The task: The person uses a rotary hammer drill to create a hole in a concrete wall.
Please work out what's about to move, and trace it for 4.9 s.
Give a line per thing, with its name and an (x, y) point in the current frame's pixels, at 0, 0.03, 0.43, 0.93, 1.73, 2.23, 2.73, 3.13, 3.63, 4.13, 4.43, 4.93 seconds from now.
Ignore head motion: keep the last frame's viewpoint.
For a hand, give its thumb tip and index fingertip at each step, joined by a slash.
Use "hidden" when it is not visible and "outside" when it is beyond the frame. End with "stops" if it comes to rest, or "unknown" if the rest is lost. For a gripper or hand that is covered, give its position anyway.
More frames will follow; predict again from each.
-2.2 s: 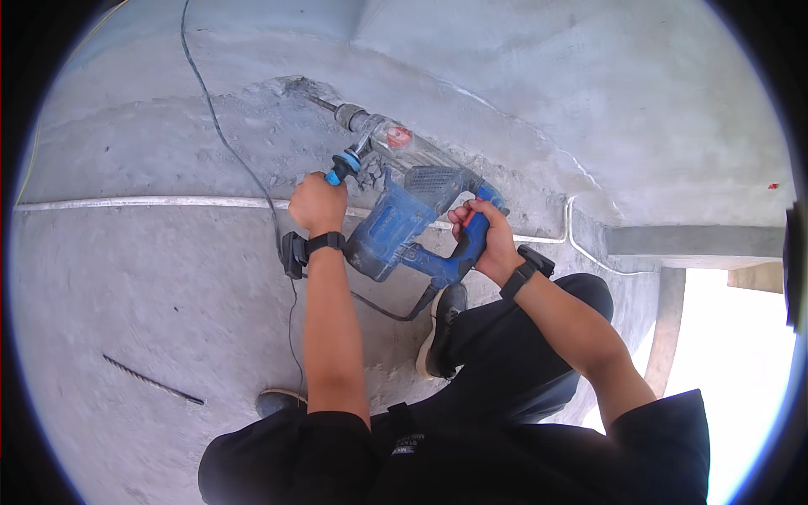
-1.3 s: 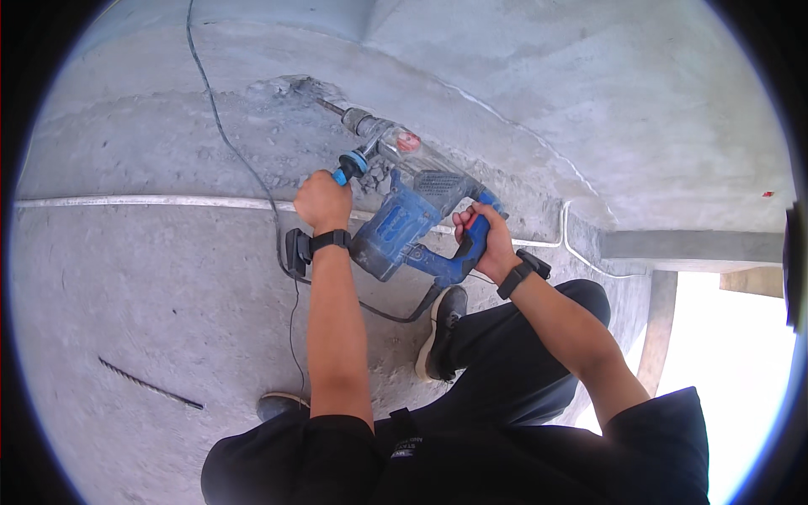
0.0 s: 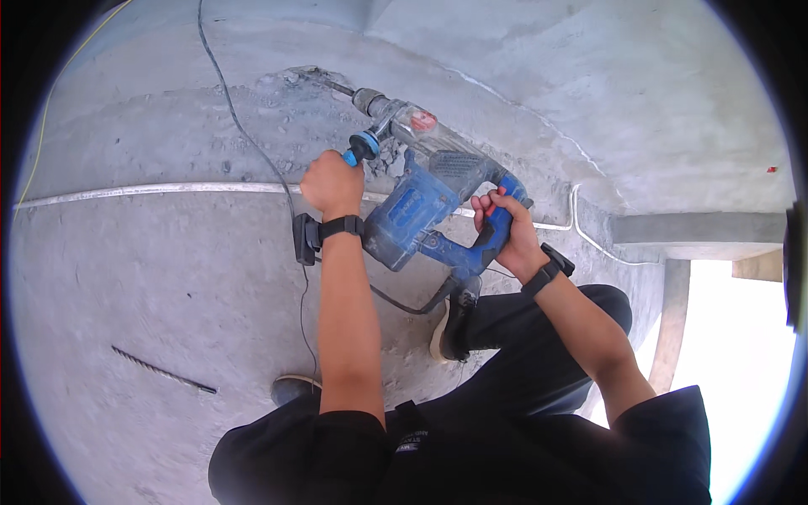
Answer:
left hand: (355, 163)/(338, 166) (355, 162)/(338, 165) (353, 162)/(331, 161) (351, 172)/(328, 175) (359, 158)/(338, 159) (356, 162)/(337, 160) (357, 160)/(338, 161) (358, 161)/(339, 162) (357, 161)/(337, 161) (356, 165)/(337, 165) (360, 167)/(339, 165) (363, 177)/(335, 176)
right hand: (495, 193)/(499, 190) (496, 192)/(500, 190) (491, 190)/(494, 187) (492, 185)/(491, 185) (487, 195)/(488, 194) (482, 198)/(482, 196) (482, 195)/(482, 192) (481, 193)/(482, 192) (477, 192)/(477, 192) (477, 188)/(479, 187) (481, 189)/(480, 189) (495, 185)/(486, 181)

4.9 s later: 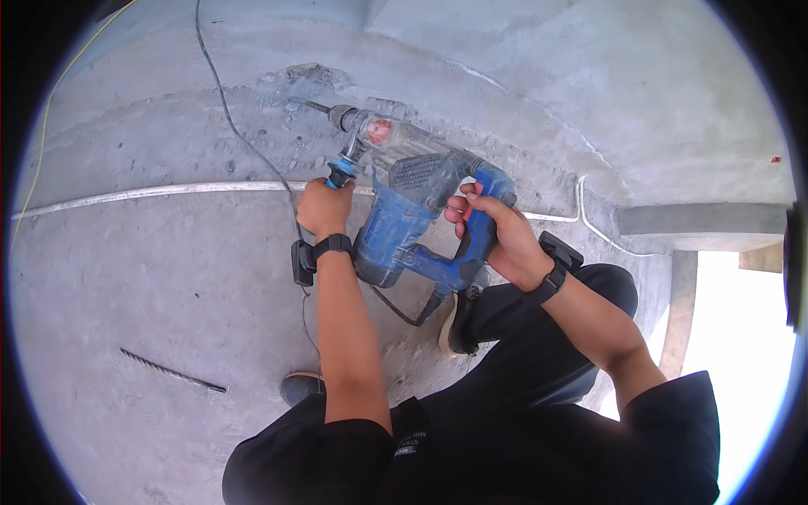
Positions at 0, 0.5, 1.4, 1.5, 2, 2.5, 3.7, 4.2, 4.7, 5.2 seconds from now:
blue and grey rotary hammer drill: (409, 186) (423, 183) (388, 206) (378, 209) (357, 266) (357, 267) (341, 287) stops
left hand: (351, 182)/(324, 182) (375, 183)/(354, 190) (366, 196)/(359, 193) (363, 199)/(358, 190) (236, 179)/(225, 180) (177, 140)/(168, 142) (111, 206)/(111, 208) (111, 201)/(109, 207) (116, 190)/(113, 197) (119, 186)/(115, 181)
right hand: (475, 193)/(466, 189) (493, 210)/(475, 163) (399, 276)/(390, 238) (387, 288)/(377, 247) (376, 345)/(360, 305) (374, 345)/(352, 322) (396, 333)/(383, 322) (408, 222)/(401, 209) (387, 226)/(377, 214) (367, 242)/(358, 230)

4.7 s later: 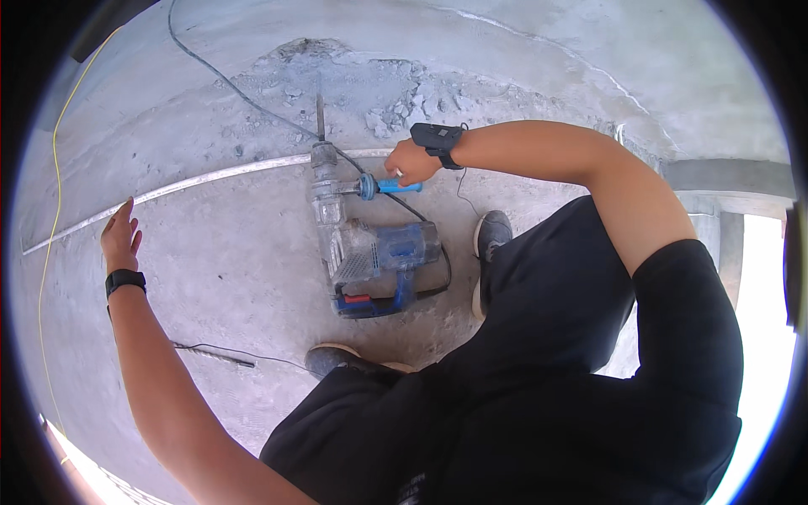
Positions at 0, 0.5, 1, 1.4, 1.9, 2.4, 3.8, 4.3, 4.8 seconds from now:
left hand: (128, 195)/(129, 201) (131, 191)/(128, 187) (142, 186)/(139, 175) (144, 184)/(141, 176) (146, 184)/(144, 176) stops
right hand: (405, 185)/(395, 174) (386, 203)/(376, 192) (394, 186)/(387, 175) (388, 189)/(389, 175) (387, 192)/(390, 176) stops

